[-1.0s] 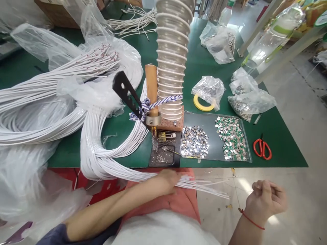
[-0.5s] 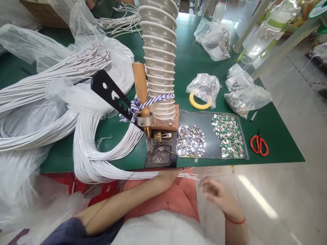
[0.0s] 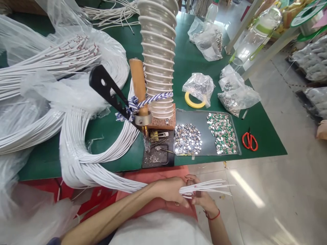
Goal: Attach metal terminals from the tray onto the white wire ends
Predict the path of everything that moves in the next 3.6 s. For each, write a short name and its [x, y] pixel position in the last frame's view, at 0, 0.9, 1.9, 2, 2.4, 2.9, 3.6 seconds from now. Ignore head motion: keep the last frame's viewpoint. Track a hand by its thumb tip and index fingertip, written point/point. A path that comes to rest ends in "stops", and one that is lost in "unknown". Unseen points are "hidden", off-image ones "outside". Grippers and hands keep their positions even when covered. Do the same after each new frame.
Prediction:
bundle of white wires: [105, 178] [108, 179] [109, 181] [105, 182] [94, 188] [93, 193] [86, 195]
right hand: [192, 203]/[184, 177] [185, 178]/[183, 179] [229, 184]/[214, 190] [225, 186]/[211, 194] [194, 214]/[186, 214] [178, 187]/[171, 200] [152, 214]/[163, 224]

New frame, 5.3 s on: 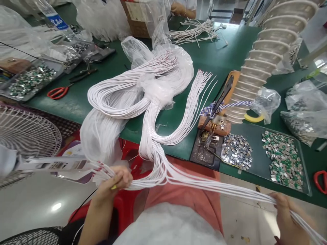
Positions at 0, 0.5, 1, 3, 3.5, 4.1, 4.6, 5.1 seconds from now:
bundle of white wires: [159, 167] [152, 156] [159, 155] [161, 146] [160, 147] [160, 145] [159, 147] [158, 149]
left hand: [118, 166]/[120, 179] [78, 145]/[85, 144] [175, 185]/[181, 182] [184, 140]/[186, 147] [181, 139]/[185, 145] [184, 143]/[184, 145] [188, 160]/[186, 163] [196, 176]/[197, 186]
right hand: [273, 195]/[268, 197] [279, 192]/[276, 197] unknown

